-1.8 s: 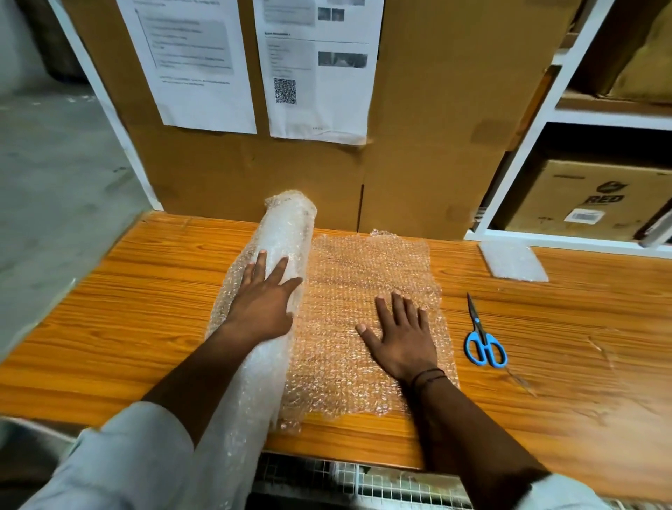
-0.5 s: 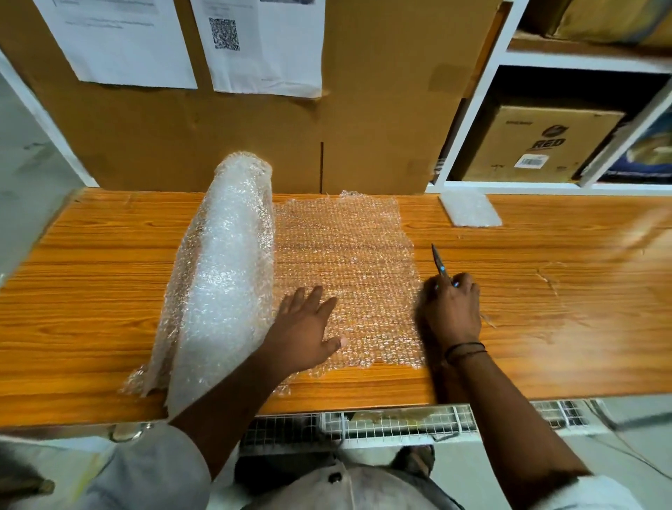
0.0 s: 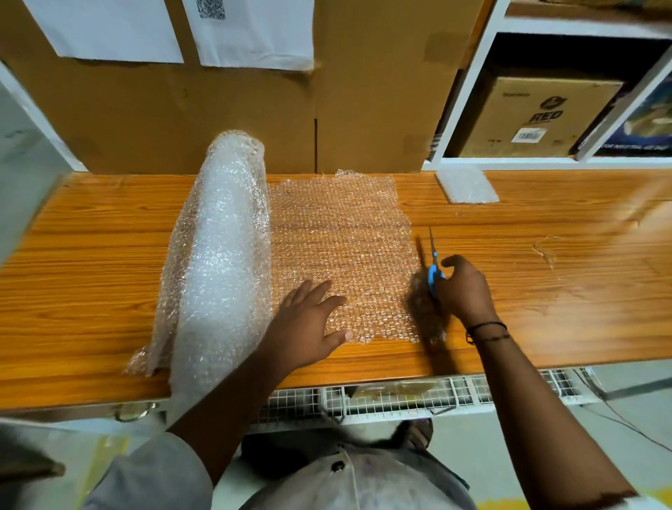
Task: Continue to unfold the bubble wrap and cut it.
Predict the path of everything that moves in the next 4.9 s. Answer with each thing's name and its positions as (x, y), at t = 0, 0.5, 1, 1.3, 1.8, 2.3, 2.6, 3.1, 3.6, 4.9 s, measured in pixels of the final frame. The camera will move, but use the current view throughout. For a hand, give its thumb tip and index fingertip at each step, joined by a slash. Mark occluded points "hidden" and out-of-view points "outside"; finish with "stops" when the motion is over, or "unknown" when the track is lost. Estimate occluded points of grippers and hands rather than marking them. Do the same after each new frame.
blue-handled scissors: (435, 267) (371, 342) (399, 402) (402, 423) (405, 432) (405, 420) (399, 406) (392, 386) (389, 378) (383, 347)
left hand: (350, 331)/(345, 296) (343, 339)/(343, 329) (354, 332)/(351, 325) (352, 340)/(351, 333) (358, 340)/(353, 332) (358, 340)/(355, 334) (361, 340)/(358, 335) (357, 337)/(354, 332) (356, 338)/(353, 333) (357, 329)/(362, 328)
right hand: (438, 276)/(445, 267) (384, 360)/(369, 346) (393, 408)/(385, 412) (392, 420)/(381, 423) (393, 431)/(385, 436) (395, 399)/(384, 429) (387, 389)/(382, 421) (381, 380)/(382, 402) (377, 379)/(381, 394) (369, 339)/(377, 376)

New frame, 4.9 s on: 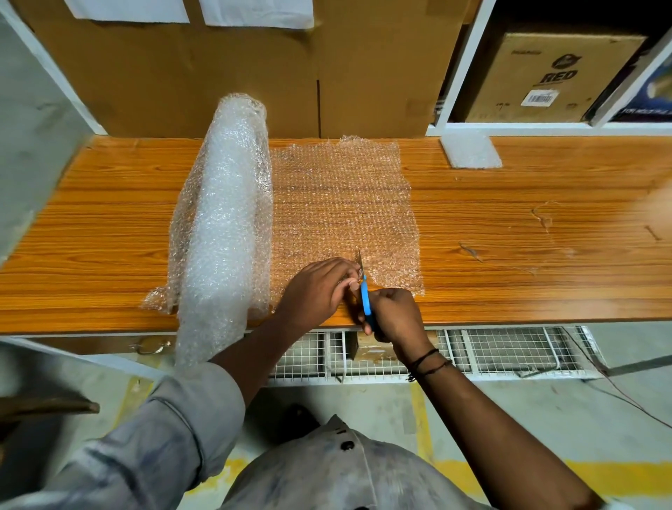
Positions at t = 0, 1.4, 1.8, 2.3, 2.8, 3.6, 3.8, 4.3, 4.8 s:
blue-handled scissors: (363, 286) (364, 276) (363, 272) (364, 261) (363, 256) (359, 239) (360, 239) (357, 239) (354, 228)
left hand: (346, 278)/(352, 277) (343, 278)/(352, 275) (344, 277)/(351, 269) (347, 277)/(346, 274) (347, 278)/(346, 276) (340, 258)/(344, 256) (337, 219)/(339, 213) (343, 225)/(345, 220) (340, 220)/(342, 218)
right hand: (355, 284)/(360, 316) (359, 277)/(373, 281) (362, 275)/(375, 279) (362, 268)/(373, 269) (356, 261)/(370, 266) (354, 246)/(366, 254) (350, 241)/(365, 253) (355, 241)/(366, 248) (355, 231)/(366, 235)

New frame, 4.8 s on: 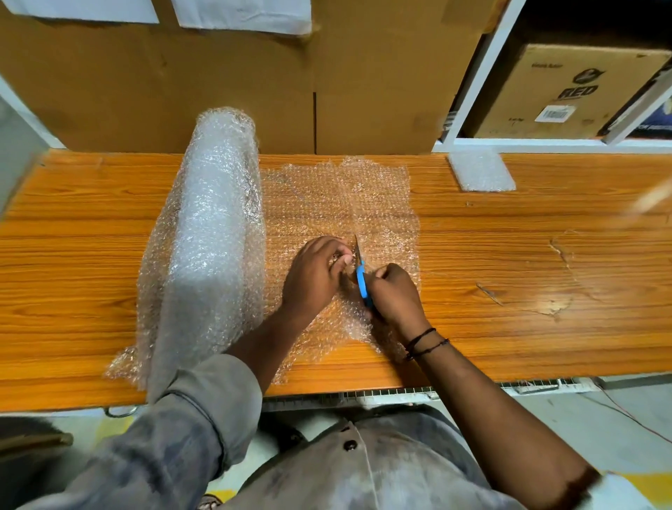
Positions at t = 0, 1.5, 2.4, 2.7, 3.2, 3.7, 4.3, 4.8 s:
blue-handled scissors: (360, 272) (356, 242) (362, 235) (366, 233) (366, 216) (361, 221) (364, 203) (366, 208)
left hand: (342, 259)/(344, 256) (338, 258)/(339, 251) (334, 227)/(334, 219) (345, 215)/(341, 208) (346, 209)/(345, 203) (344, 200)/(342, 199) (339, 198)/(340, 195) (340, 197)/(338, 194)
right hand: (361, 275)/(374, 280) (356, 249)/(355, 266) (358, 238)/(359, 253) (361, 237)/(363, 260) (361, 215)/(362, 239) (354, 224)/(358, 242) (360, 207)/(369, 215) (358, 209)/(358, 231)

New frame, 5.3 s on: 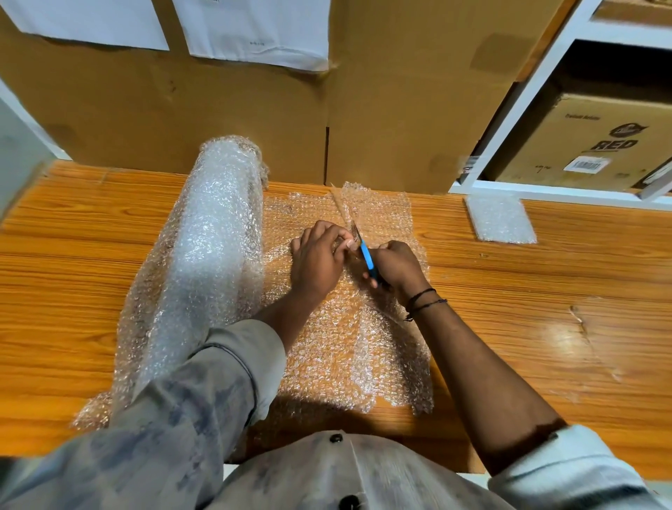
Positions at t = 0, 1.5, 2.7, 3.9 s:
blue-handled scissors: (364, 249) (361, 217) (363, 207) (470, 291)
strip of bubble wrap: hidden hidden (405, 305) (422, 297)
left hand: (341, 244)/(344, 236) (346, 243)/(344, 238) (346, 239)/(345, 237) (371, 257)/(361, 249)
right hand: (362, 255)/(369, 262) (357, 226)/(361, 239) (360, 216)/(365, 229) (432, 290)/(442, 289)

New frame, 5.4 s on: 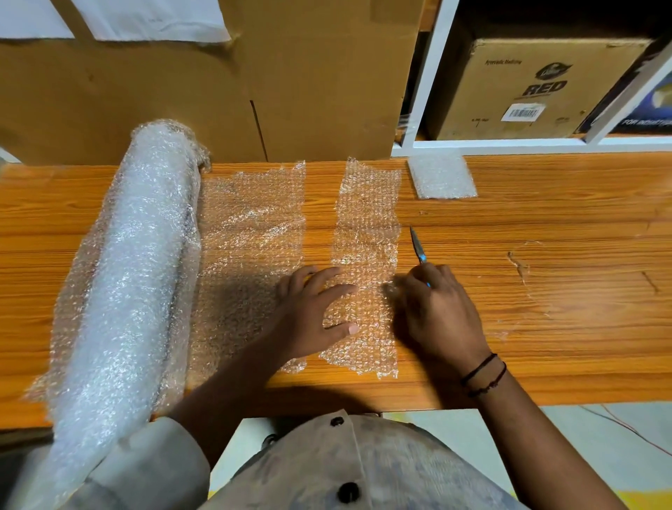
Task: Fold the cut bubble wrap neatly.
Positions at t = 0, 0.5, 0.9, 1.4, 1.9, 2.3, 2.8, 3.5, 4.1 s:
strip of bubble wrap: (364, 265) (361, 260) (363, 247) (362, 231) (362, 234) (359, 241) (362, 239) (358, 229) (359, 235)
left hand: (355, 326)/(352, 286) (350, 320)/(351, 286) (333, 282)/(331, 274) (336, 288)/(335, 252) (335, 287)/(342, 279) (350, 302)/(347, 263) (349, 275)/(323, 220) (349, 261)/(343, 226) (352, 270)/(350, 247)
right hand: (406, 300)/(401, 286) (369, 346)/(368, 340) (379, 266)/(382, 267) (374, 239)/(375, 237) (351, 296)/(359, 267) (374, 292)/(370, 279) (375, 243)/(386, 215) (365, 254)/(367, 225) (364, 274)/(372, 230)

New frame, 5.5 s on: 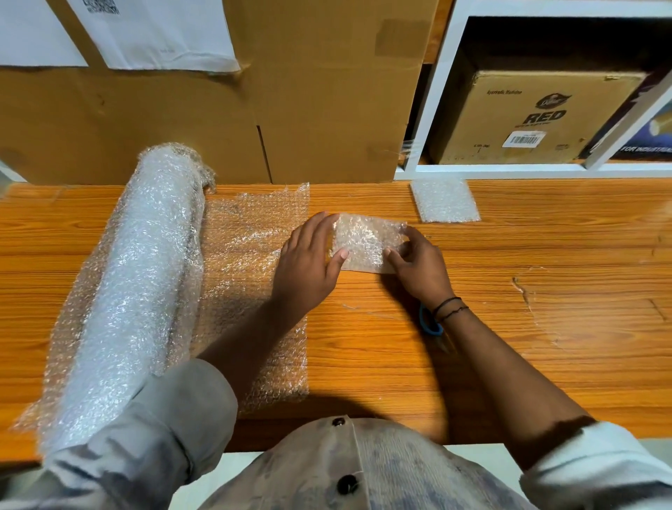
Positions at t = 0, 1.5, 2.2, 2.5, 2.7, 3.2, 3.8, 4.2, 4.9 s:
strip of bubble wrap: (370, 244) (372, 234) (365, 237) (381, 219) (386, 216) (431, 191) (454, 180) (445, 192) (436, 195)
left hand: (343, 251)/(335, 219) (362, 262)/(353, 229) (355, 262)/(351, 235) (367, 240)/(350, 217) (379, 206)/(350, 206) (421, 195)/(383, 165) (442, 174)/(412, 157) (431, 189)/(417, 170) (428, 203)/(418, 182)
right hand: (387, 250)/(397, 231) (378, 267)/(379, 252) (376, 232)/(385, 230) (385, 220)/(398, 211) (389, 217)/(406, 209) (455, 189)/(472, 177) (483, 175)/(493, 165) (467, 195)/(466, 180) (444, 203)/(451, 185)

